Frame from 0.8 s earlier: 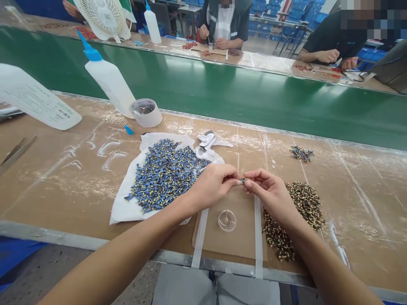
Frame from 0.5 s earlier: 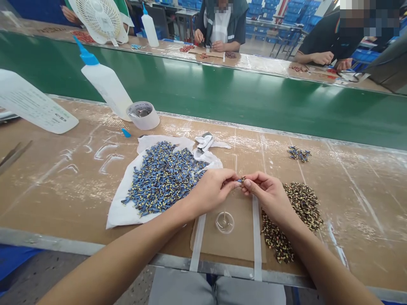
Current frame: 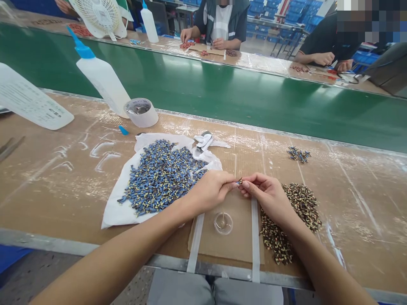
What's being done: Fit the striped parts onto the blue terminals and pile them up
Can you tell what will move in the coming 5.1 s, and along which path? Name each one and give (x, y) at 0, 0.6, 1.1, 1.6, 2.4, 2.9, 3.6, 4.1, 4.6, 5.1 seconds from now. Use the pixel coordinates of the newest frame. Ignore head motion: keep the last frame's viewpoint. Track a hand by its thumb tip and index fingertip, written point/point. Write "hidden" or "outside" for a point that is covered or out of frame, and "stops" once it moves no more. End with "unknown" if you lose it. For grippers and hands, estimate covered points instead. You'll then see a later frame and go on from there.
blue terminal: (238, 183) (238, 185) (237, 187) (236, 187) (297, 157) hidden hidden hidden hidden hidden
dark and gold striped part: (241, 181) (240, 184) (239, 185) (238, 186) (299, 156) hidden hidden hidden hidden hidden
blue terminal: hidden hidden hidden hidden hidden (194, 156) (224, 177) (227, 181) (229, 185) (228, 184)
left hand: (235, 185)/(232, 194) (235, 187)/(234, 195) (233, 189)/(233, 195) (233, 191)/(233, 198) (196, 167)/(193, 166) (195, 156)/(191, 158) (220, 179)/(226, 180) (224, 183)/(226, 183) (223, 184)/(231, 187) (224, 185)/(229, 189)
right hand: (243, 183)/(241, 184) (242, 186)/(241, 187) (240, 187)/(241, 193) (238, 187)/(240, 195) (300, 157)/(301, 154) (305, 155)/(305, 152) (276, 163)/(272, 162) (236, 198)/(239, 206) (224, 214)/(224, 217) (227, 223)/(226, 228)

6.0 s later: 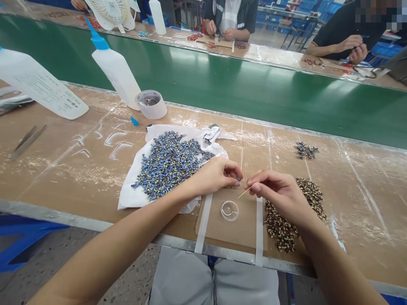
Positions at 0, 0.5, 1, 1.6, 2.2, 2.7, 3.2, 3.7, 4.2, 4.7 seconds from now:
wooden toothpick: (244, 192) (251, 177) (249, 179) (247, 182) (231, 211) (228, 206) stops
blue terminal: (238, 180) (242, 182) (242, 182) (241, 185) (239, 180) (239, 176) (241, 173) stops
dark and gold striped part: hidden hidden hidden hidden hidden hidden (288, 171) (250, 168) (245, 173) (245, 173)
left hand: (239, 184)/(243, 183) (243, 189)/(244, 186) (243, 189)/(243, 187) (243, 191)/(241, 189) (237, 185)/(240, 186) (241, 181)/(240, 180) (242, 177)/(241, 177) stops
right hand: (251, 187)/(248, 188) (259, 174)/(257, 176) (254, 177)/(253, 180) (252, 182)/(251, 184) (239, 212)/(232, 214) (294, 176)/(292, 178) (289, 172)/(290, 174) (252, 172)/(249, 170) (248, 175)/(246, 175) (248, 176)/(246, 174)

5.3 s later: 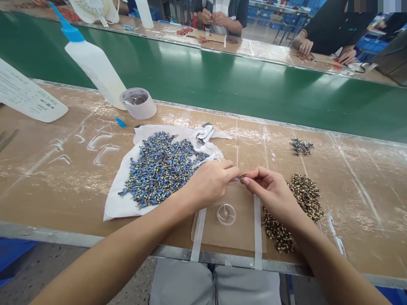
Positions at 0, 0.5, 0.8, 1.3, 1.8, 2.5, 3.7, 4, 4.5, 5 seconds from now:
blue terminal: (239, 177) (238, 179) (236, 183) (235, 185) (239, 176) (237, 181) (241, 176) (242, 179) (241, 180) (240, 184)
dark and gold striped part: (242, 177) (241, 179) (239, 183) (238, 185) (243, 175) (240, 180) (245, 176) (245, 178) (244, 180) (243, 185)
left hand: (229, 176)/(233, 181) (231, 179)/(233, 185) (230, 183)/(230, 191) (229, 185)/(227, 194) (238, 177)/(237, 182) (230, 180)/(233, 187) (238, 177)/(236, 183) (236, 178)/(236, 183) (236, 180)/(234, 188) (234, 184)/(233, 191)
right hand: (242, 180)/(243, 182) (244, 183)/(243, 186) (242, 186)/(242, 190) (238, 188)/(241, 192) (244, 177)/(245, 180) (241, 183)/(242, 187) (249, 180)/(247, 180) (247, 183)/(247, 185) (246, 186)/(248, 189) (247, 187)/(246, 191)

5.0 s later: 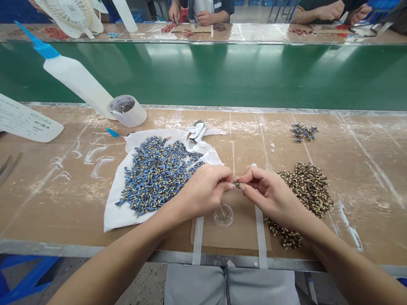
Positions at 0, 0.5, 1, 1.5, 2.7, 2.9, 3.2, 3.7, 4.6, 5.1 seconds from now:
blue terminal: (235, 183) (237, 174) (236, 173) (234, 177) (234, 176) (233, 174) (234, 175) (232, 176) (232, 168) (231, 171)
dark and gold striped part: (237, 184) (240, 174) (239, 171) (237, 177) (236, 173) (236, 172) (237, 174) (235, 175) (236, 167) (234, 169)
left hand: (229, 184)/(228, 191) (234, 176)/(234, 182) (235, 176)/(235, 185) (226, 180)/(228, 189) (233, 178)/(231, 192) (235, 175)/(232, 189) (236, 178)/(232, 192) (225, 179)/(223, 190) (227, 172)/(229, 172) (226, 173)/(223, 182)
right hand: (242, 186)/(241, 190) (241, 177)/(238, 175) (242, 174)/(238, 172) (237, 177)/(239, 184) (239, 173)/(239, 180) (240, 171)/(238, 175) (238, 173)/(240, 182) (235, 176)/(239, 185) (238, 167)/(242, 176) (236, 170)/(237, 176)

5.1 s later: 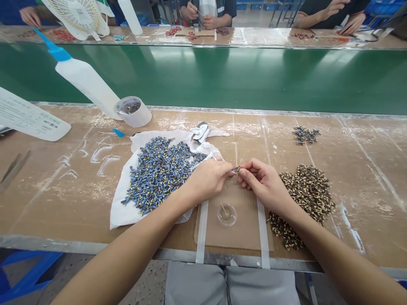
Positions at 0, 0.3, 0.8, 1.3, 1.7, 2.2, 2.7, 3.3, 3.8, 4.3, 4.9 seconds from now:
blue terminal: (234, 171) (235, 173) (235, 174) (235, 176) (234, 175) (233, 170) (305, 136) hidden hidden hidden hidden
dark and gold striped part: (238, 169) (238, 172) (237, 173) (237, 176) (235, 174) (237, 169) (309, 134) hidden hidden hidden hidden
blue terminal: hidden hidden hidden hidden hidden hidden hidden (191, 150) (226, 168) (229, 175) (231, 172)
left hand: (229, 174)/(227, 182) (229, 176)/(228, 184) (227, 180)/(228, 185) (227, 181)/(227, 185) (223, 180)/(226, 184) (235, 175)/(231, 178) (190, 164)/(186, 167) (195, 146)/(201, 146) (230, 169)/(234, 169) (233, 179)/(234, 178) (235, 175)/(235, 174)
right hand: (239, 171)/(240, 176) (238, 174)/(242, 181) (236, 173)/(240, 181) (238, 177)/(241, 184) (236, 176)/(240, 184) (242, 168)/(242, 174) (312, 123)/(307, 127) (299, 128)/(283, 131) (251, 168)/(242, 177) (222, 209)/(220, 209) (226, 216)/(230, 221)

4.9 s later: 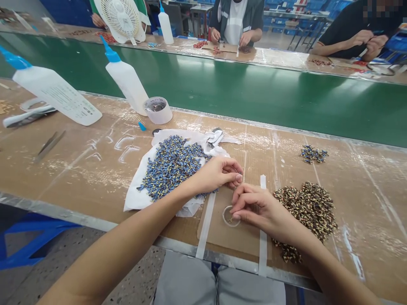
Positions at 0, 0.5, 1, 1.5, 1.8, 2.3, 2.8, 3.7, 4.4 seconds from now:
wooden toothpick: (231, 216) (257, 179) (252, 178) (250, 179) (250, 180) (232, 218) (232, 211) stops
blue terminal: (241, 175) (245, 182) (244, 182) (243, 183) (243, 183) (242, 183) (243, 183) (243, 182) (249, 174)
dark and gold striped part: hidden hidden hidden hidden hidden hidden hidden (278, 175) (256, 174)
left hand: (244, 178)/(244, 178) (249, 187)/(247, 186) (247, 188)/(246, 187) (246, 188)/(246, 188) (246, 189)/(246, 188) (244, 188)/(245, 188) (245, 188)/(245, 187) (244, 188)/(245, 187) (248, 178)/(250, 180)
right hand: (233, 214)/(235, 220) (267, 173)/(266, 173) (260, 174)/(259, 174) (257, 176)/(256, 178) (254, 178)/(254, 179) (236, 218)/(236, 224) (288, 186)/(284, 187) (283, 176)/(277, 174) (257, 174)/(257, 171)

